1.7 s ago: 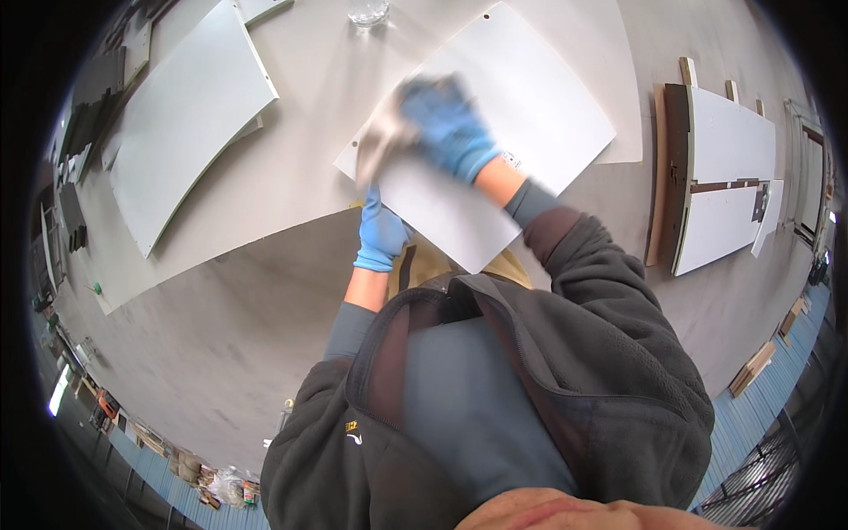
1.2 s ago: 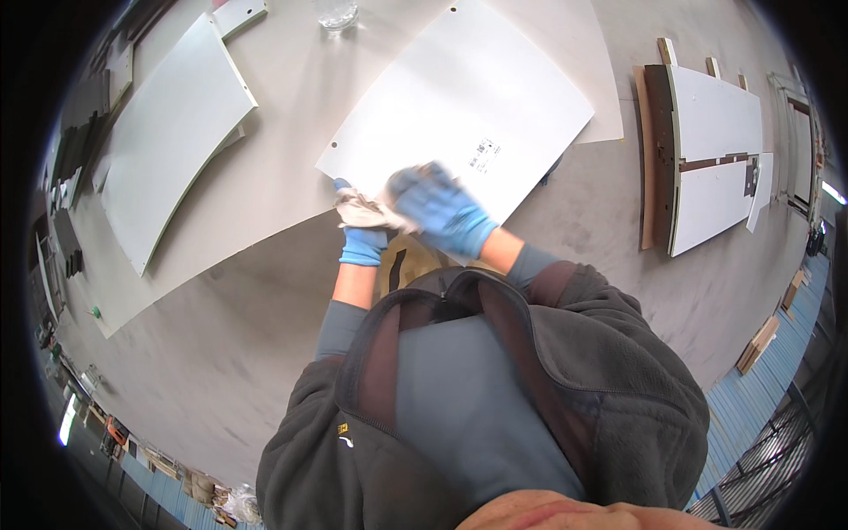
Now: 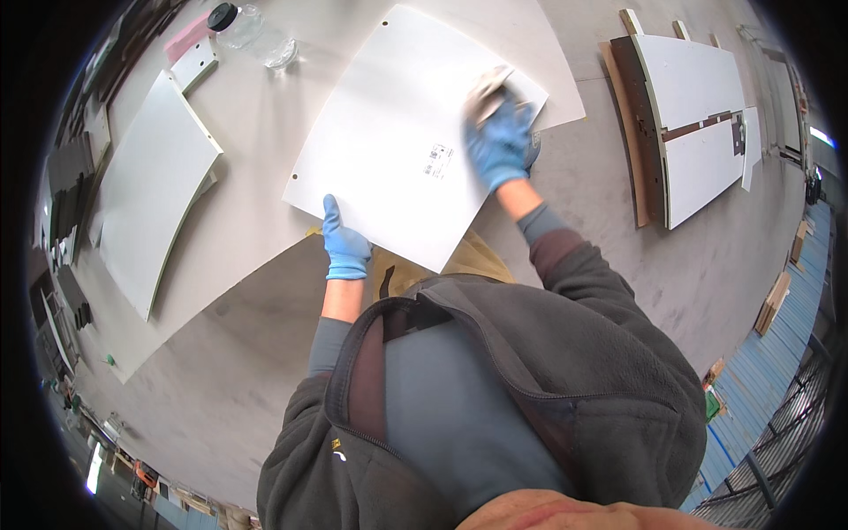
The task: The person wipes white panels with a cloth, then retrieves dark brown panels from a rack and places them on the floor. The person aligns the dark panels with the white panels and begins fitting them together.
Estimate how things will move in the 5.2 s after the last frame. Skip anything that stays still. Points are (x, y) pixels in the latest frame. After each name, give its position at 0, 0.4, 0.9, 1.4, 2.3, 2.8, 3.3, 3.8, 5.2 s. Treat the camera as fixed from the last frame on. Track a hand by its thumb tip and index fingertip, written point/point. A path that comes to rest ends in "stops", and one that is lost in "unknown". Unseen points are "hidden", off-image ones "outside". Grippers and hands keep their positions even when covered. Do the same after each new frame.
beige wiping cloth: (490, 93) (482, 106) (467, 125) (380, 94) (301, 199) (367, 241) (513, 106) (436, 103) (143, 137)
square white panel: (404, 136) (406, 136) (408, 140) (409, 141) (405, 129) (400, 134) (400, 133) (337, 140) (238, 146)
long white panel: (155, 188) (155, 188) (155, 188) (155, 188) (155, 188) (155, 188) (155, 188) (155, 188) (150, 216)
left hand: (328, 197)/(348, 184) (326, 196)/(346, 184) (329, 195)/(349, 184) (331, 195)/(354, 183) (296, 226)/(349, 187) (295, 222)/(341, 184) (307, 196)/(340, 176) (227, 201)/(244, 201) (162, 289)/(151, 309)
right hand: (477, 118)/(486, 88) (471, 119)/(486, 93) (464, 151)/(472, 122) (400, 108)/(397, 76) (324, 210)/(307, 191) (392, 257)/(370, 240) (524, 125)/(531, 105) (452, 132)/(453, 112) (144, 152)/(145, 132)

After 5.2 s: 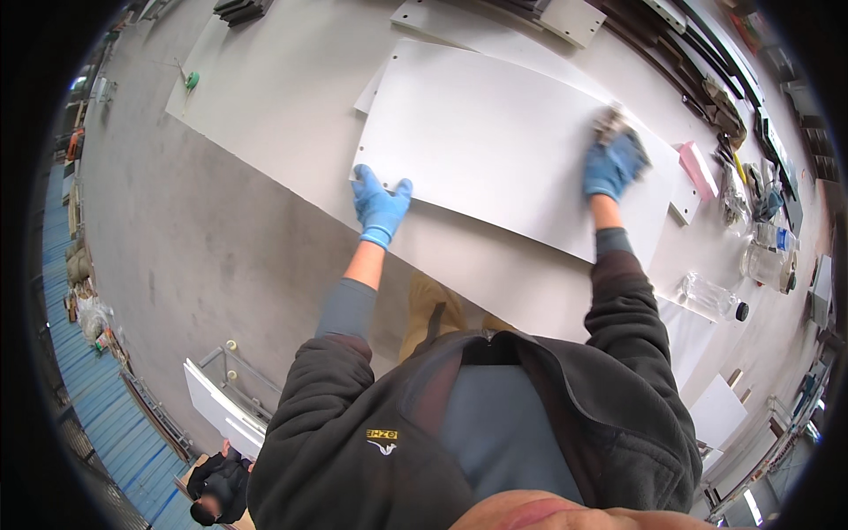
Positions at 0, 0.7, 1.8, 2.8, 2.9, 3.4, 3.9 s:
beige wiping cloth: (616, 132) (376, 94) (659, 134) (557, 216) (621, 227) (671, 193) (700, 181)
long white panel: (510, 146) (510, 134) (505, 151) (517, 163) (516, 167) (526, 163) (533, 154)
left hand: (406, 183)/(358, 165) (378, 179)/(373, 174) (359, 183)/(360, 174) (346, 177)/(351, 168) (345, 175)/(349, 167) (358, 114)/(352, 127) (342, 95)/(349, 126)
right hand: (601, 137)/(618, 131) (378, 118)/(379, 96) (645, 136)/(652, 140) (558, 235)/(573, 220) (613, 245)/(633, 238) (666, 200)/(672, 217) (701, 194)/(692, 203)

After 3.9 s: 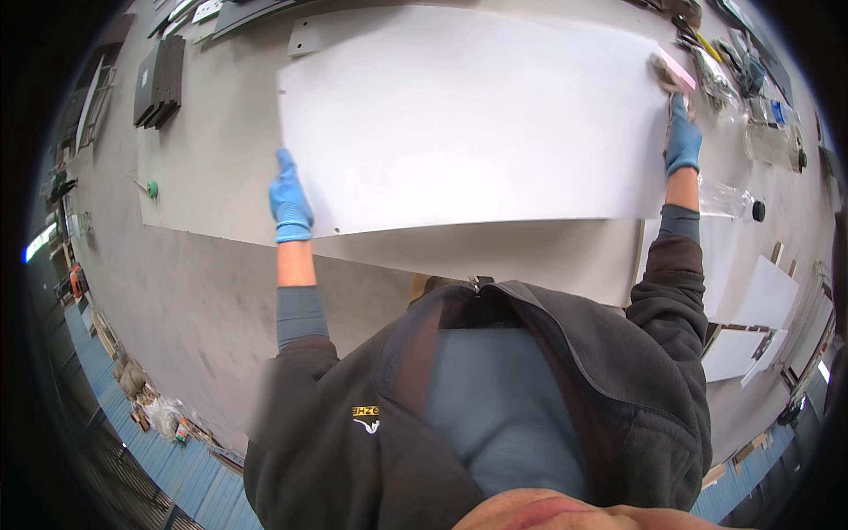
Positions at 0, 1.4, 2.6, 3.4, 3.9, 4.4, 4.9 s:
beige wiping cloth: (670, 77) (650, 75) (665, 106) (647, 120) (652, 118) (654, 150) (654, 150)
long white panel: (480, 122) (448, 143) (453, 166) (464, 163) (462, 156) (455, 129) (493, 238)
left hand: (279, 152)/(301, 172) (256, 179)/(257, 152) (271, 193)/(293, 187) (263, 208)/(283, 197) (262, 201)/(282, 195) (253, 174)/(257, 161) (260, 145)/(278, 136)
right hand: (676, 92)/(671, 103) (647, 117)/(641, 133) (646, 111)/(645, 126) (646, 125)/(654, 138) (641, 105)/(645, 120) (662, 149)/(649, 165) (622, 339)/(616, 329)

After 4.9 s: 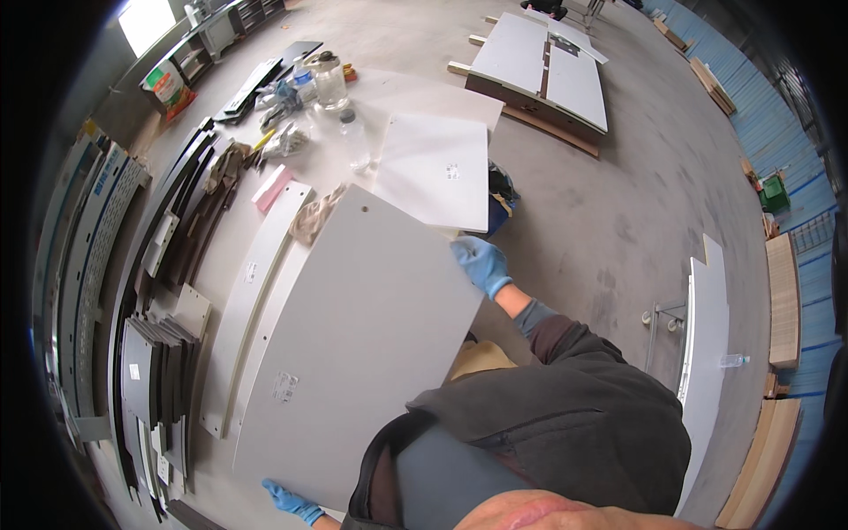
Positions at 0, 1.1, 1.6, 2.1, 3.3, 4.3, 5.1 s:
long white panel: (355, 351) (558, 178) (572, 118) (554, 84) (517, 62) (503, 73) (499, 69)
left hand: (263, 480)/(268, 470) (436, 165)/(437, 180) (483, 74)/(477, 83) (477, 60)/(470, 69) (463, 45)/(457, 49) (449, 59)/(443, 63) (448, 57)/(443, 60)
right hand: (451, 241)/(455, 245) (642, 190)/(637, 204) (649, 161)/(642, 170) (612, 95)/(612, 107) (572, 79)/(575, 89) (556, 87)/(562, 95) (551, 82)/(556, 90)

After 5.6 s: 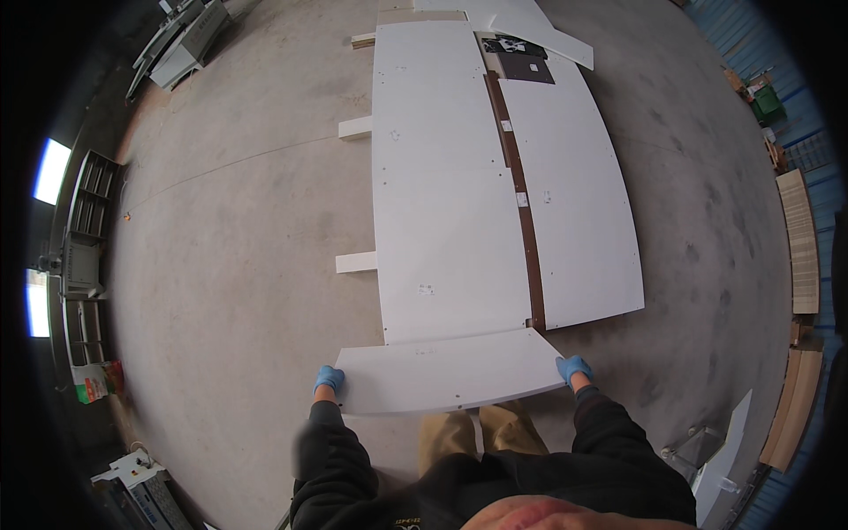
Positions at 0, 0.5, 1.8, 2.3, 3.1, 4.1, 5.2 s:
long white panel: (448, 372) (444, 382) outside outside outside outside outside
left hand: (338, 372)/(333, 373) (325, 410)/(324, 406) outside outside outside outside outside
right hand: (559, 360)/(570, 365) (570, 338)/(570, 349) outside outside outside outside outside

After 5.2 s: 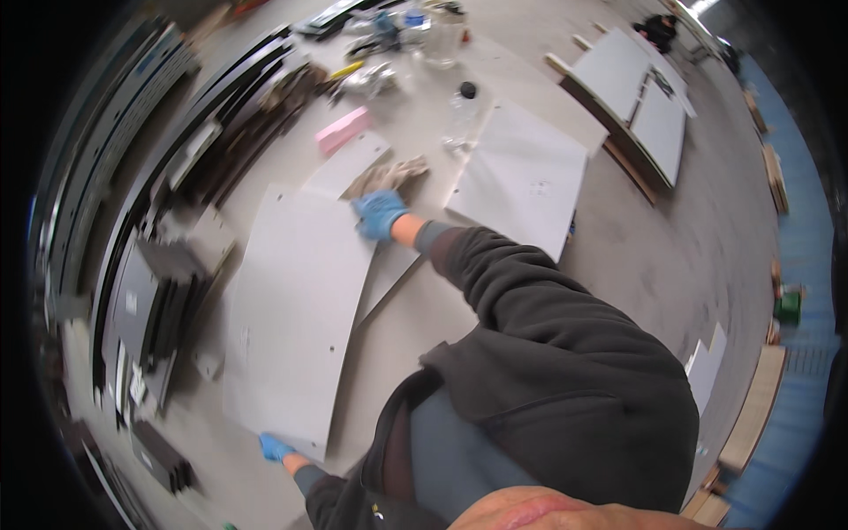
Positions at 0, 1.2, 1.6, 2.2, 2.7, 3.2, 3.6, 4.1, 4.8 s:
left hand: (254, 432)/(256, 432) (351, 392)/(322, 404) (357, 372)/(327, 388) (366, 374)/(338, 388) (374, 370)/(343, 383) (375, 369)/(342, 381) (377, 366)/(345, 379) (381, 360)/(346, 374) (401, 346)/(360, 352)
right hand: (359, 225)/(362, 210) (437, 245)/(426, 228) (465, 236)/(459, 213) (466, 239)/(458, 215) (467, 238)/(462, 218) (466, 237)/(460, 216) (466, 236)/(459, 215) (463, 238)/(459, 216) (563, 311)/(567, 294)

